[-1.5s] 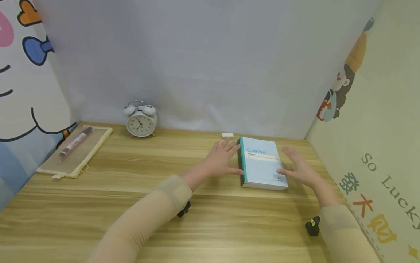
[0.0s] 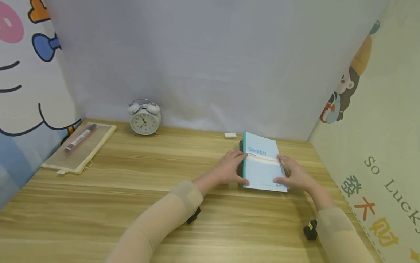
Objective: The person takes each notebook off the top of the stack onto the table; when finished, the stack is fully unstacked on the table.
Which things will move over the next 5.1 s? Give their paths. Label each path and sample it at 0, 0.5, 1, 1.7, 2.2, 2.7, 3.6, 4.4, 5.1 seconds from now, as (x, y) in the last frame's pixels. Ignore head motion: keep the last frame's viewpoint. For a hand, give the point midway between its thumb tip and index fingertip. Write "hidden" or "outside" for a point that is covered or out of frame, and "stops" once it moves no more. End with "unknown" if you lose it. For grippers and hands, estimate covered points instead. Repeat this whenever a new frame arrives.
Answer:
light blue Gambit notebook: (264, 162) (259, 160) (243, 153) (222, 156) (218, 162) stops
left hand: (244, 166) (238, 161) (223, 150) (204, 152) (202, 158) (202, 159) (230, 156) (245, 160) (245, 160)
right hand: (269, 165) (264, 162) (251, 155) (230, 156) (228, 161) (229, 163) (261, 156) (270, 163) (269, 164)

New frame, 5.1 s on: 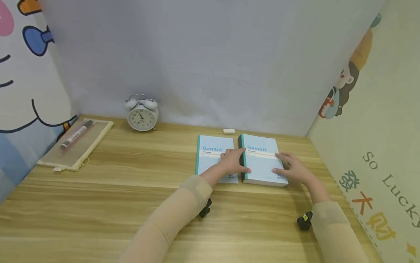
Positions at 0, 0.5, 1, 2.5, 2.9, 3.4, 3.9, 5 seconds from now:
light blue Gambit notebook: (263, 157) (261, 158) (261, 155) (218, 140) (198, 142) (180, 149) (173, 151) (171, 155)
left hand: (244, 157) (242, 159) (241, 155) (194, 134) (175, 135) (161, 141) (156, 144) (163, 143)
right hand: (268, 160) (265, 161) (265, 155) (234, 136) (216, 140) (199, 149) (190, 153) (192, 153)

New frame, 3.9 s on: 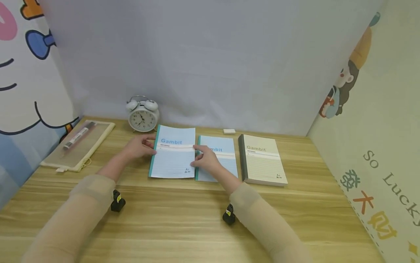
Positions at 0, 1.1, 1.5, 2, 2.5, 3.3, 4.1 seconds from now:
left hand: (157, 144) (164, 144) (177, 139) (205, 135) (228, 145) (241, 158) (243, 162)
right hand: (191, 153) (193, 153) (211, 146) (246, 141) (272, 147) (272, 157) (269, 159)

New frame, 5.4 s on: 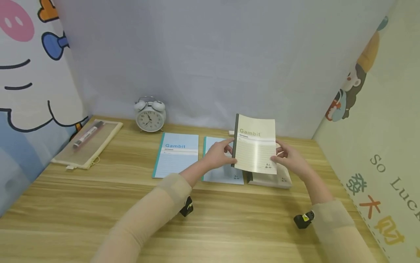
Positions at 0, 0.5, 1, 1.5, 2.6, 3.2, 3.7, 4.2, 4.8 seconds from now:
beige Gambit notebook: (255, 144) (238, 130) (219, 123) (196, 125) (150, 151) (135, 161) (130, 159) stops
left hand: (231, 148) (215, 136) (196, 130) (173, 127) (133, 142) (120, 152) (115, 152) (115, 153) (123, 146)
right hand: (267, 146) (253, 135) (237, 127) (217, 130) (173, 156) (159, 161) (152, 168) (151, 166) (158, 157)

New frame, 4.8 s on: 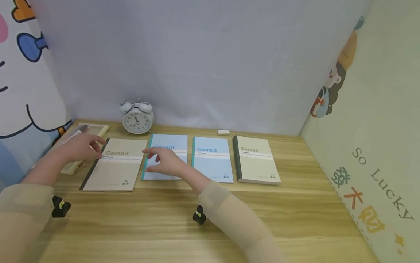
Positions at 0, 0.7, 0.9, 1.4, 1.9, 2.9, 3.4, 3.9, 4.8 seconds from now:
beige Gambit notebook: (256, 159) (256, 159) (256, 159) (256, 159) (256, 159) (256, 158) (256, 158) (258, 156) (244, 151)
left hand: (109, 149) (144, 136) (158, 135) (200, 139) (231, 151) (238, 159) (238, 160) (238, 158) (223, 143)
right hand: (146, 159) (186, 140) (202, 136) (241, 140) (259, 149) (261, 158) (261, 158) (265, 152) (254, 144)

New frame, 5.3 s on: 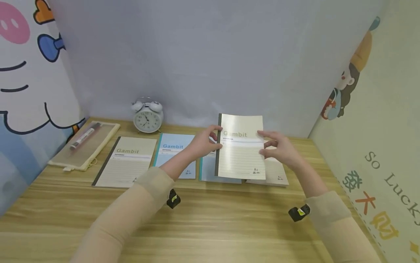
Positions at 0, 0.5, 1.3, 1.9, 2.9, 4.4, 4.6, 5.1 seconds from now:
beige Gambit notebook: (241, 146) (225, 139) (182, 141) (146, 170) (100, 224) (98, 218) stops
left hand: (220, 137) (204, 130) (161, 126) (128, 148) (97, 192) (99, 188) (98, 190) (108, 180)
right hand: (253, 141) (241, 135) (205, 131) (170, 155) (132, 204) (131, 195) (130, 197) (132, 193)

